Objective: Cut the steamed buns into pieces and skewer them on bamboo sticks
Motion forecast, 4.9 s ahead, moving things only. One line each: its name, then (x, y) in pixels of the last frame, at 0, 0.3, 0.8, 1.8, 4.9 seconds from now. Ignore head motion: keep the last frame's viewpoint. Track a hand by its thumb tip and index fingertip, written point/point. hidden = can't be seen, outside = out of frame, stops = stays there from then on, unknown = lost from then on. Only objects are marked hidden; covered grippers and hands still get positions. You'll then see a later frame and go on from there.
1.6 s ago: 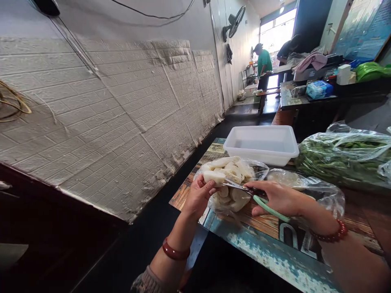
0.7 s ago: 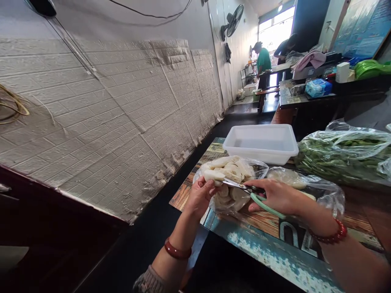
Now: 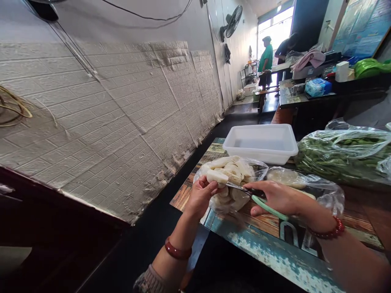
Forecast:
left hand: (219, 183)/(219, 173) (216, 182)/(218, 174) (214, 183)/(217, 178) (214, 182)/(217, 180) (219, 184)/(223, 185)
right hand: (250, 214)/(242, 189) (247, 207)/(240, 192) (246, 210)/(239, 197) (241, 205)/(240, 202) (247, 208)/(240, 193)

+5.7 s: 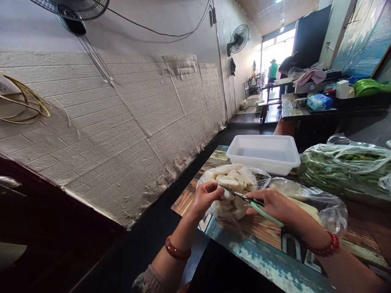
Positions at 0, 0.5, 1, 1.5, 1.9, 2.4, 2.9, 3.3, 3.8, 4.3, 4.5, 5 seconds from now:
green-handled scissors: (249, 204) (247, 204) (255, 201) (246, 199) (321, 202) (326, 203) (258, 162) (255, 150) (251, 146) (256, 144) (256, 153) (346, 165)
large clear bag of bun slices: (233, 190) (233, 190) (233, 190) (233, 190) (233, 190) (229, 187) (226, 188) (227, 189) (223, 186) (224, 187) (229, 186) (232, 185)
partly cut white steamed bun: (227, 187) (224, 190) (216, 188) (210, 182) hidden hidden hidden hidden hidden hidden hidden hidden
left hand: (227, 190)/(227, 192) (219, 191)/(217, 191) (216, 182)/(215, 183) (208, 178)/(208, 178) (218, 171)/(221, 165) (221, 167)/(223, 165) (218, 170)/(221, 166) (229, 170)/(228, 165) (220, 154)/(222, 155) (231, 183)/(236, 172) (236, 173)/(236, 166) (233, 175)/(234, 165)

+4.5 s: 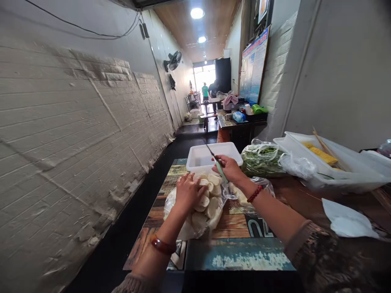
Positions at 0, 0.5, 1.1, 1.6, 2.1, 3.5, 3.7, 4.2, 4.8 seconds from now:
green-handled scissors: (218, 164) (269, 159) (274, 173) hidden hidden (226, 157) (228, 155) (225, 155) (222, 157)
white bun slice: hidden hidden hidden outside (205, 285) hidden hidden hidden hidden
left hand: (203, 186)/(201, 180) (202, 190)/(200, 180) (206, 262)/(185, 239) outside/(190, 292) (211, 285)/(209, 262) (208, 178)/(214, 168) (204, 178)/(206, 170) (207, 240)/(210, 219) (193, 246)/(196, 243)
right hand: (212, 169)/(210, 161) (258, 163)/(257, 156) (264, 176)/(265, 169) unknown

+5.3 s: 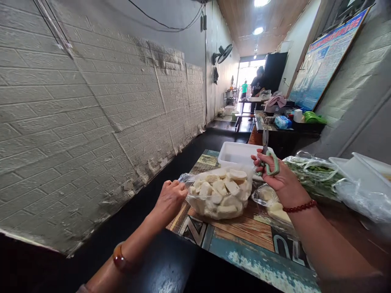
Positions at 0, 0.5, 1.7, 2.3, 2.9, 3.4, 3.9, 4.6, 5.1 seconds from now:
green-handled scissors: (266, 155) (264, 149) (322, 166) (312, 196) (302, 200) (307, 200) (310, 202) (307, 202) (318, 198)
small clear plastic bag: (274, 205) (274, 205) (274, 205) (279, 198) (268, 197) (270, 200) (280, 208) (287, 207) (291, 205)
oblong white steamed bun: (279, 212) (279, 212) (279, 212) (283, 204) (272, 204) (272, 206) (279, 215) (285, 209) (283, 206)
oblong white steamed bun: (275, 191) (275, 191) (275, 191) (275, 191) (275, 191) (275, 191) (287, 198) (296, 196) (302, 194)
left hand: (185, 194)/(185, 200) (180, 182)/(185, 175) (217, 202)/(228, 193) (278, 198)/(270, 194) (266, 198)/(257, 193) (267, 202)/(257, 203) (271, 207)/(269, 201) (297, 205)/(286, 198) (289, 202)/(277, 191)
right hand: (257, 155)/(259, 153) (252, 154)/(255, 150) (301, 168)/(305, 162) (304, 198)/(308, 190) (298, 201)/(298, 194) (306, 203)/(302, 195) (304, 204)/(303, 194) (297, 201)/(299, 195) (305, 197)/(309, 192)

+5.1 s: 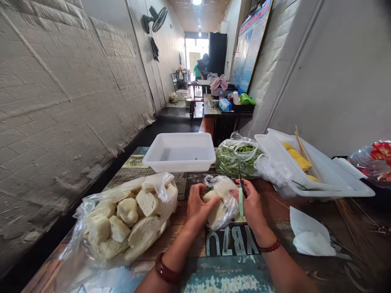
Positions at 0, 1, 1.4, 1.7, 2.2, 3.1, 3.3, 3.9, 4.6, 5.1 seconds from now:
green-handled scissors: (240, 189) (234, 193) (229, 196) (231, 196) (229, 197) (236, 194) (233, 197) (247, 195) stops
small clear plastic bag: (221, 201) (220, 208) (217, 211) (218, 210) (217, 210) (212, 197) (211, 198) (211, 204) (213, 204) (217, 200)
oblong white steamed bun: (213, 207) (214, 216) (214, 218) (213, 217) (213, 218) (206, 206) (204, 207) (200, 212) (205, 210) (207, 200)
oblong white steamed bun: (226, 190) (223, 193) (221, 194) (222, 193) (221, 194) (210, 184) (209, 186) (209, 193) (215, 193) (216, 192)
left hand: (218, 200)/(208, 191) (219, 202)/(216, 200) (217, 204)/(216, 201) (220, 204)/(217, 202) (218, 204)/(215, 203) (203, 189)/(197, 186) (200, 189)/(195, 186) (203, 191)/(198, 190) (204, 191)/(201, 190) (214, 201)/(207, 189)
right hand: (231, 191)/(235, 182) (225, 199)/(231, 183) (223, 202)/(228, 185) (224, 201)/(228, 185) (221, 201)/(228, 186) (238, 202)/(236, 186) (238, 205)/(234, 186) (240, 193)/(239, 190) (219, 204)/(211, 185) (218, 199)/(215, 185)

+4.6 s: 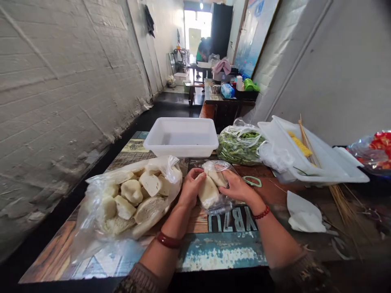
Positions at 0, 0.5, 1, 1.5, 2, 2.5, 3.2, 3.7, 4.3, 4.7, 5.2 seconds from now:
small clear plastic bag: (215, 186) (219, 182) (217, 185) (218, 184) (219, 186) (221, 186) (221, 190) (220, 191) (220, 193) (222, 191) (225, 184)
oblong white steamed bun: (208, 191) (209, 183) (208, 184) (209, 185) (210, 186) (213, 187) (213, 193) (213, 194) (214, 194) (216, 192) (211, 181)
oblong white steamed bun: (217, 177) (218, 175) (218, 176) (219, 174) (220, 174) (221, 175) (220, 176) (220, 175) (221, 177) (223, 174) (225, 178)
left hand: (207, 174)/(203, 173) (216, 184)/(210, 172) (210, 183)/(210, 175) (209, 183)/(209, 175) (211, 184)/(211, 175) (216, 185)/(215, 176) (215, 187)/(217, 177) (216, 189)/(218, 179) (216, 190)/(219, 179) (219, 189)/(220, 177) (218, 185)/(213, 174)
right hand: (220, 187)/(213, 169) (220, 182)/(217, 169) (222, 182)/(217, 169) (223, 180)/(219, 169) (220, 181)/(218, 168) (220, 181)/(218, 170) (221, 180)/(217, 170) (220, 179)/(217, 173) (219, 178)/(219, 176) (220, 175)/(221, 173) (228, 171)/(223, 172)

